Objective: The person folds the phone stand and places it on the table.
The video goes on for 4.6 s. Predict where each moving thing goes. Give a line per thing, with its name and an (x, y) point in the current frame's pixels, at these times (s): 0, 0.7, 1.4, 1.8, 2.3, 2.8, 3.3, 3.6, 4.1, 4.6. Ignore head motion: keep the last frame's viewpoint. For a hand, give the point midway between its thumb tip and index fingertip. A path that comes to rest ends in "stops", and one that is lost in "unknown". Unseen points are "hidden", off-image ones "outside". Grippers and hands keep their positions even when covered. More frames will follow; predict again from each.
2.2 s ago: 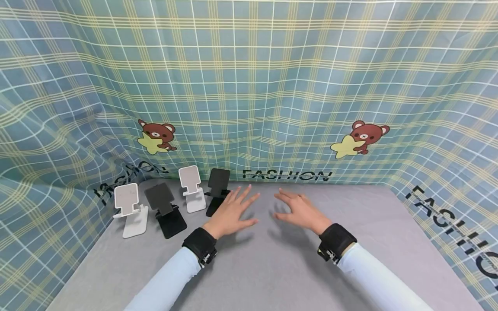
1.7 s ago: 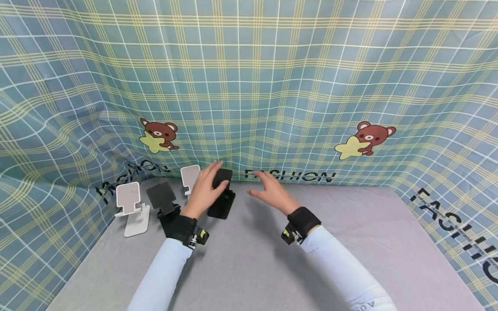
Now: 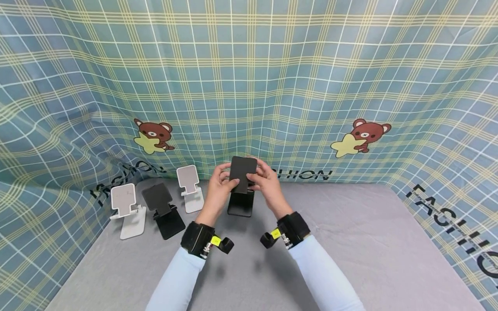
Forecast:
black phone stand: (242, 185) (268, 212) (274, 210) (274, 210) (272, 210) (274, 211) (273, 210) (275, 213) stops
left hand: (236, 172) (261, 199) (247, 195) (266, 214) (267, 219) (268, 220) (268, 220) (270, 221) stops
right hand: (250, 166) (276, 190) (282, 188) (283, 188) (281, 189) (272, 200) (271, 203) (272, 200) (274, 199) (286, 184)

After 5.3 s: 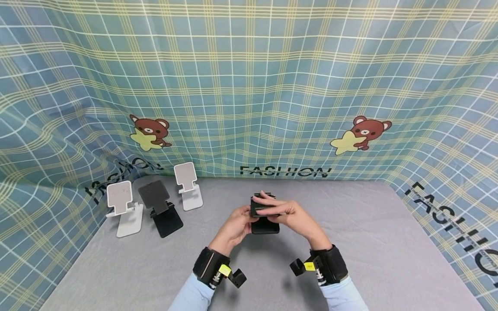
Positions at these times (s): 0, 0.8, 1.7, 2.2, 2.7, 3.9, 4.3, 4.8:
black phone stand: (265, 216) (265, 212) (267, 212) (276, 214) (306, 220) (316, 240) stops
left hand: (261, 214) (260, 212) (259, 208) (264, 209) (296, 218) (306, 235) (306, 235) (306, 243)
right hand: (264, 215) (280, 198) (280, 203) (287, 202) (315, 210) (329, 233) stops

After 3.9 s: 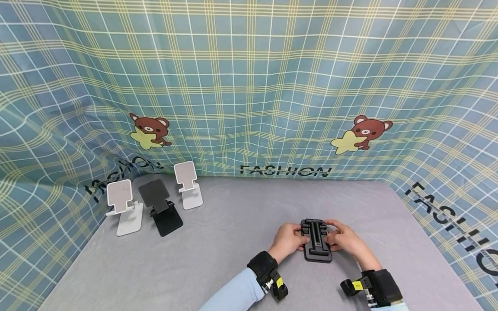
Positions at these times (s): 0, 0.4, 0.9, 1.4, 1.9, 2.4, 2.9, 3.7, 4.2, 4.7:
black phone stand: (160, 206) (160, 206) (160, 206) (160, 206) (160, 206) (161, 207) (161, 208) (183, 197) (229, 204) (255, 214)
left hand: (306, 235) (306, 235) (306, 242) (260, 213) (163, 188) (143, 194) (144, 200) (166, 186) (216, 190) (245, 198)
right hand: (329, 233) (329, 234) (329, 236) (314, 216) (241, 197) (188, 199) (177, 205) (185, 191) (233, 192) (260, 202)

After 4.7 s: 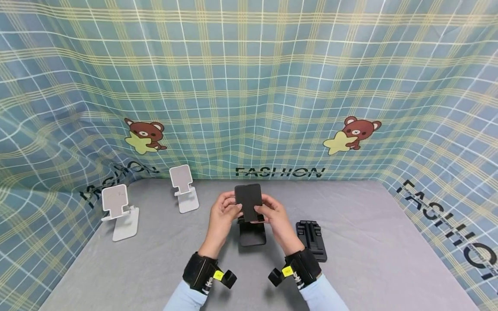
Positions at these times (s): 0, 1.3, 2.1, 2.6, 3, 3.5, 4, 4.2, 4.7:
black phone stand: (250, 214) (261, 208) (262, 208) (263, 209) (264, 210) (264, 213) stops
left hand: (240, 199) (254, 218) (254, 219) (256, 220) (257, 222) stops
right hand: (255, 202) (267, 196) (277, 187) (265, 196) (263, 202) (263, 200) (265, 199) (265, 198) (275, 185)

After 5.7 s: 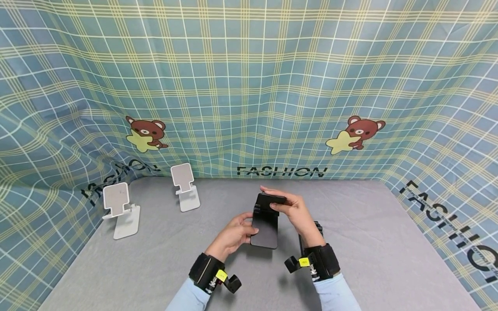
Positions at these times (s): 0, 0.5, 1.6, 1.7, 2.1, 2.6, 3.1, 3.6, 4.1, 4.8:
black phone stand: (265, 219) (265, 221) (259, 217) (259, 215) (259, 214) (260, 216) (261, 216) (267, 221) (274, 235) (274, 239)
left hand: (259, 224) (259, 223) (251, 215) (250, 214) (251, 214) (253, 212) (254, 213) (261, 220) (266, 233) (266, 236)
right hand: (267, 198) (267, 204) (267, 214) (269, 202) (272, 200) (272, 204) (273, 205) (278, 211) (282, 226) (281, 229)

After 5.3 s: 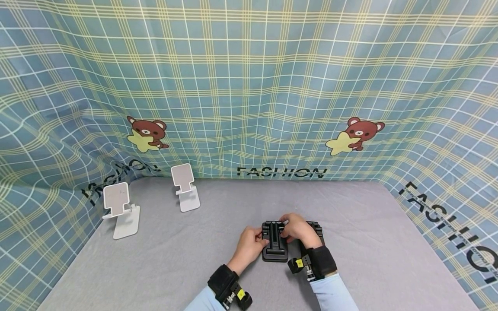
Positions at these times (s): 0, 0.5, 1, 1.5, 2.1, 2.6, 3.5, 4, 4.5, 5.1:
white phone stand: (185, 187) (185, 187) (185, 187) (187, 187) (187, 188) (212, 185) (254, 212) (258, 216) (259, 216) (265, 212)
left hand: (267, 242) (265, 237) (209, 187) (174, 174) (175, 177) (200, 173) (244, 196) (250, 199) (251, 199) (232, 195)
right hand: (282, 231) (282, 230) (282, 230) (283, 231) (282, 230) (282, 230) (279, 202) (264, 200) (260, 206) (265, 202)

